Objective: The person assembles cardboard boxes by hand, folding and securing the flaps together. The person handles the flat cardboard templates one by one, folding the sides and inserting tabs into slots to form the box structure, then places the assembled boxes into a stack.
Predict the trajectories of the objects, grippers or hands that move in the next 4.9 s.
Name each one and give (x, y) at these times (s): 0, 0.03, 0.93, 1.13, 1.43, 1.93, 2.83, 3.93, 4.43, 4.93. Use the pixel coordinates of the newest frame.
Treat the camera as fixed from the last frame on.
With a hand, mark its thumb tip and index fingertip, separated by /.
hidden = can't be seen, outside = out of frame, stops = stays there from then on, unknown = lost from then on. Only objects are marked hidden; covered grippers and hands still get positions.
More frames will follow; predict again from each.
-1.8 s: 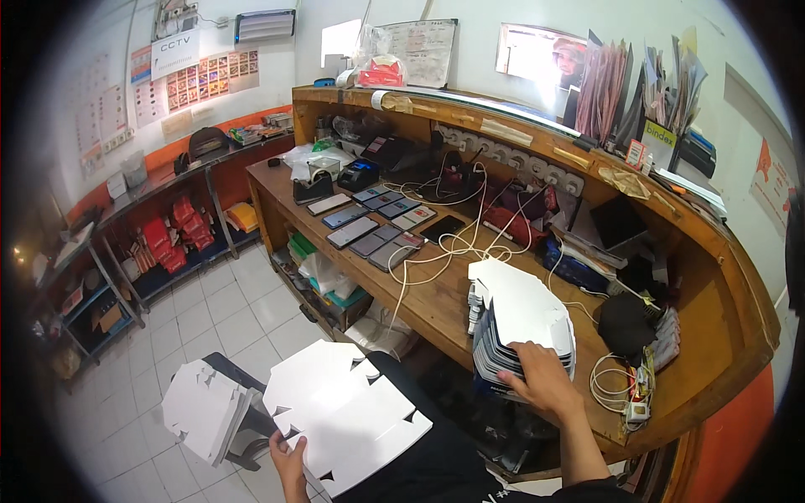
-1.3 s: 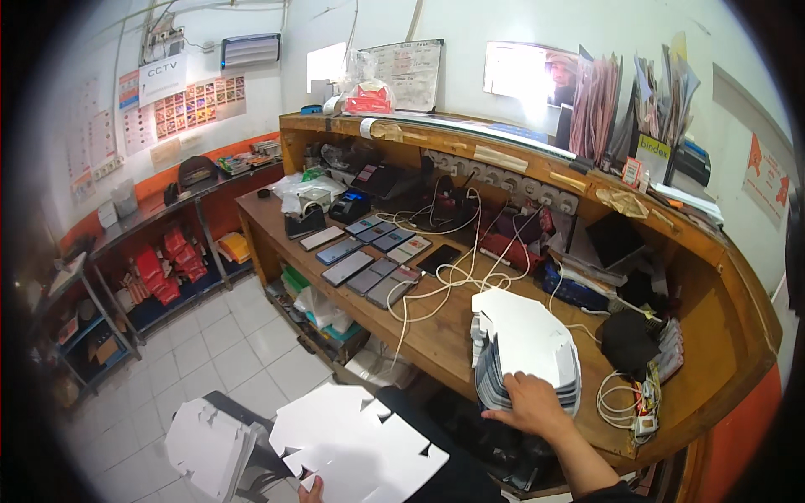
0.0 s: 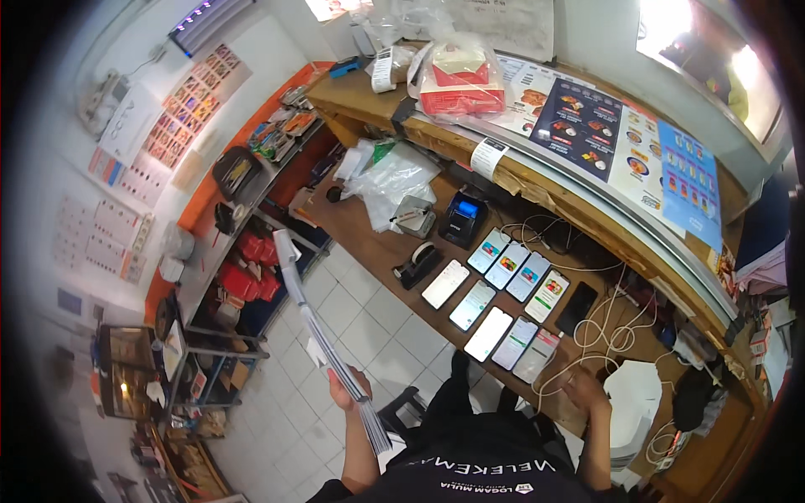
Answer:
stack of flat white box templates: (324, 346) (320, 323) (292, 144) (292, 157) (283, 202) (313, 243) (428, 165) (618, 447) (636, 424) (651, 432)
stack of creased box templates: (629, 415) (629, 415) (629, 415) (629, 415) (629, 415) (629, 415) (629, 415) (610, 413) (630, 431) (630, 424)
white and blue box template: (633, 402) (633, 402) (633, 402) (633, 402) (633, 402) (633, 402) (633, 402) (623, 405) (639, 421) (640, 413)
paper receipt: hidden hidden (638, 94) (698, 92) (697, 86) (695, 90) hidden hidden hidden hidden
left hand: (326, 364)/(333, 363) (322, 356)/(329, 356) (318, 233)/(329, 228) (314, 241)/(325, 234) (300, 295)/(308, 284) (287, 327)/(299, 307) (358, 278)/(368, 268) (515, 371)/(514, 360) (558, 363)/(556, 343) (549, 428)/(567, 412)
right hand: (562, 384)/(573, 364) (554, 374)/(563, 353) (636, 106)/(644, 72) (691, 92)/(706, 69) (694, 86)/(711, 74) (698, 88)/(709, 82) (462, 338)/(483, 307) (613, 454)/(618, 455) (623, 464)/(622, 466) (613, 461)/(618, 462)

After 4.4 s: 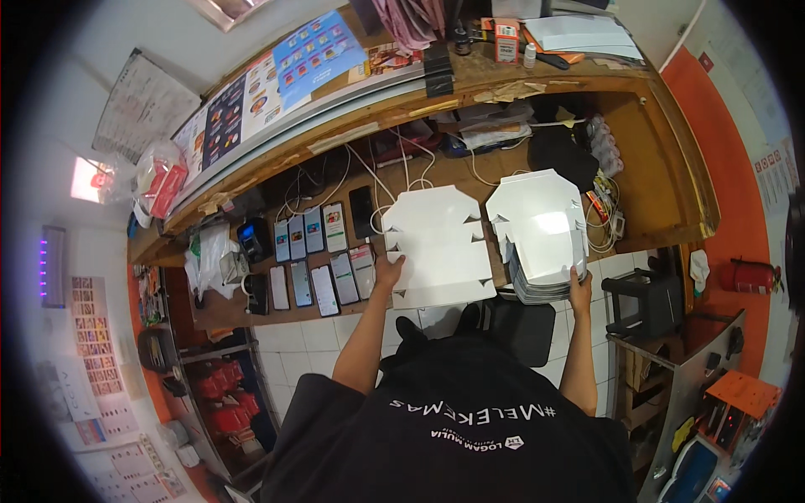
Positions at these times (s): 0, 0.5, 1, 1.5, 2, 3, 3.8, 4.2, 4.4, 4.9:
white and blue box template: hidden hidden (441, 237) (439, 235) (427, 210) (424, 262) (369, 272) (330, 262) (325, 259) (381, 257)
white and blue box template: hidden hidden hidden hidden hidden hidden (439, 256) (466, 257) (464, 243) (443, 242)
left hand: (402, 257)/(388, 246) (454, 307)/(456, 282) (447, 294)/(449, 285) (445, 289)/(444, 280) (416, 271)/(423, 256) (422, 258)/(424, 251) (356, 262)/(360, 253) (296, 289)/(297, 274) (309, 287)/(312, 269) (365, 258)/(377, 251)
right hand: (570, 268)/(579, 268) (560, 274)/(571, 269) (530, 235)/(543, 207) (535, 260)/(536, 230) (448, 280)/(462, 249) (452, 326)/(435, 293) (500, 268)/(497, 260) (519, 260)/(524, 255) (508, 266)/(518, 261) (456, 323)/(428, 284)

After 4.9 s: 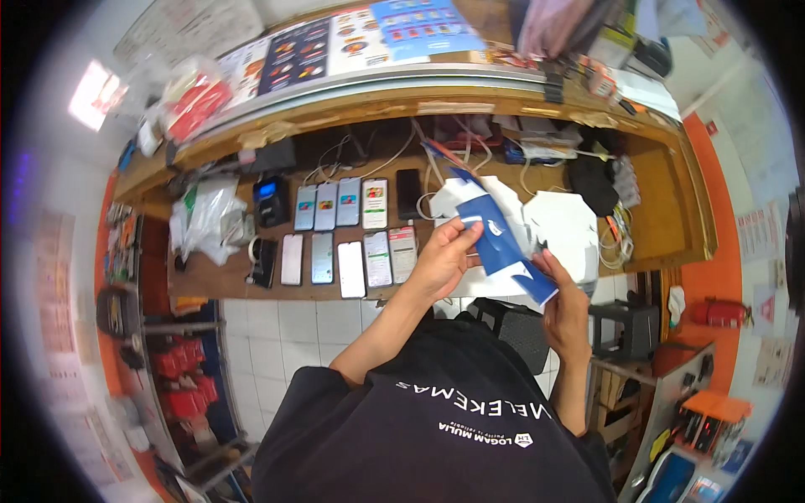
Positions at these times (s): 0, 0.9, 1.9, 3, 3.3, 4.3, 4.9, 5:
white and blue box template: (491, 226) (484, 173) (509, 299) (591, 221) (576, 230) stops
left hand: (475, 224)/(486, 220) (480, 211)/(487, 218) (463, 292)/(473, 281) (484, 317)/(491, 281) (485, 324)/(485, 293) (535, 303)/(538, 293) (485, 293)/(497, 270) (482, 293)/(494, 272)
right hand: (549, 298)/(540, 255) (491, 249)/(519, 222) (490, 302)/(494, 283) (582, 278)/(576, 270) (572, 282)/(568, 277) (571, 302)/(565, 285) (559, 303)/(554, 285) (560, 304)/(556, 285)

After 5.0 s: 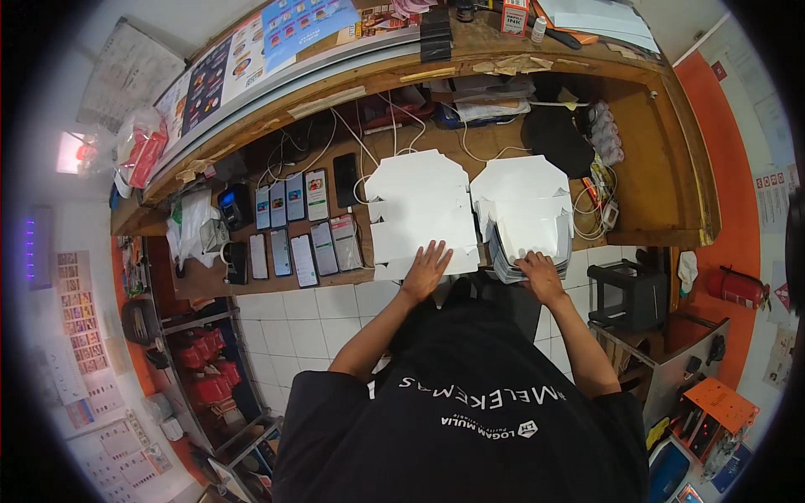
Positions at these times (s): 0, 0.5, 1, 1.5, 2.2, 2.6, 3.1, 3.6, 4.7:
white and blue box template: (421, 213) (408, 224) (406, 229) (387, 245) (371, 200) (418, 204) (494, 308) (473, 303) (411, 237)
left hand: (436, 272)/(448, 249) (430, 278)/(435, 258) (415, 260)/(419, 249) (376, 239)/(388, 220) (433, 236)/(454, 242) (475, 291)/(476, 251) (463, 325)/(461, 322) (459, 311)/(470, 278) (413, 302)/(435, 287)
right hand: (524, 284)/(517, 264) (517, 283)/(510, 261) (494, 277)/(500, 244) (445, 270)/(410, 258) (465, 263)/(457, 238) (511, 235)/(515, 218) (540, 286)/(537, 284) (482, 300)/(484, 284) (492, 290)/(482, 270)

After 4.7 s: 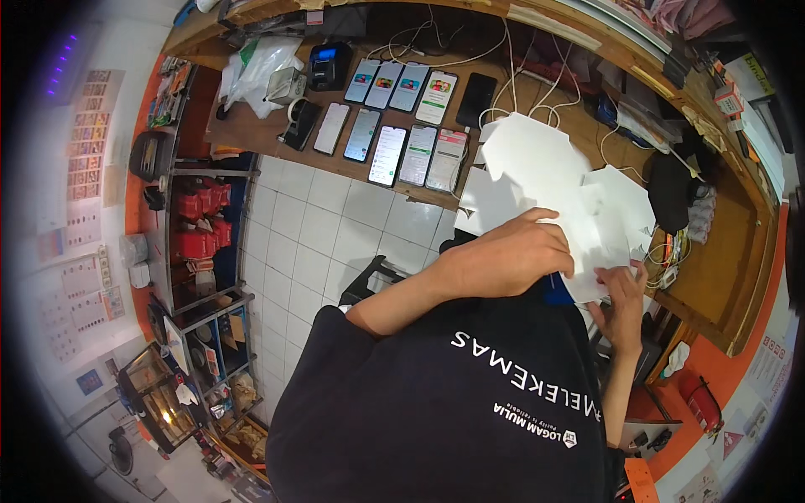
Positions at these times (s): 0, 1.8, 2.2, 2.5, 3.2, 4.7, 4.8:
white and blue box template: (553, 201) (620, 223) stops
white and blue box template: hidden (512, 155) (549, 130) (481, 116) (451, 83) (588, 245) (602, 261)
left hand: (546, 270)/(575, 267) (501, 231)/(509, 229) (523, 223)/(536, 214) (512, 144)/(525, 146) (503, 142)/(520, 148) (515, 230)/(543, 192) (518, 238)/(548, 201)
right hand: (595, 292)/(603, 271) (586, 254)/(601, 250) (551, 208)/(573, 194) (544, 225)/(526, 185) (527, 183)/(531, 149) (530, 239)/(535, 223) (526, 246)/(534, 229)

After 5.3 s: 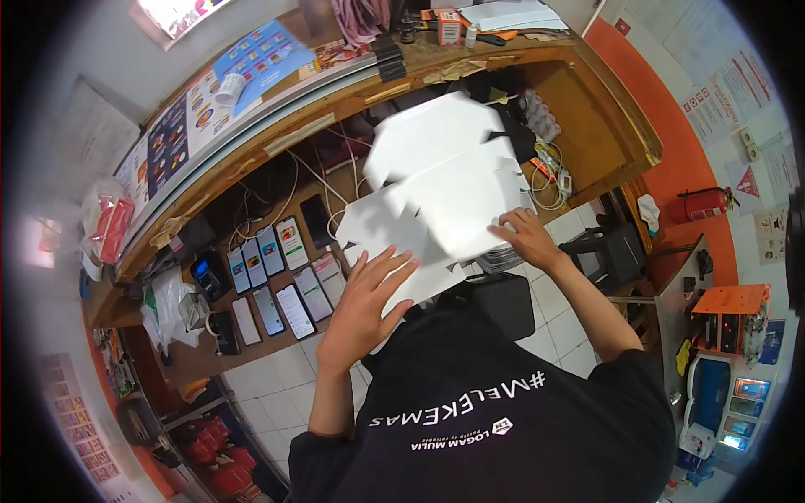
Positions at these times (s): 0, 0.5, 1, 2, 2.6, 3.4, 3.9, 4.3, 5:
white and blue box template: (447, 174) (490, 193) (487, 195) (484, 201) stops
white and blue box template: (384, 243) (384, 243) (384, 243) (388, 246) (353, 218) (284, 220) (308, 198) (421, 253) (415, 285)
left hand: (410, 303)/(417, 266) (480, 287)/(481, 248) (490, 279)/(487, 263) (426, 298)/(425, 272) (410, 266)/(411, 244) (339, 227)/(349, 221) (404, 259)/(390, 221) (398, 285)/(405, 275) (411, 278)/(401, 231)
right hand: (508, 239)/(494, 231) (514, 263)/(518, 245) (528, 260)/(513, 245) (470, 268)/(468, 255) (411, 235)/(419, 203) (398, 253)/(368, 233) (414, 215)/(414, 191) (458, 207)/(446, 200) (427, 278)/(417, 263)

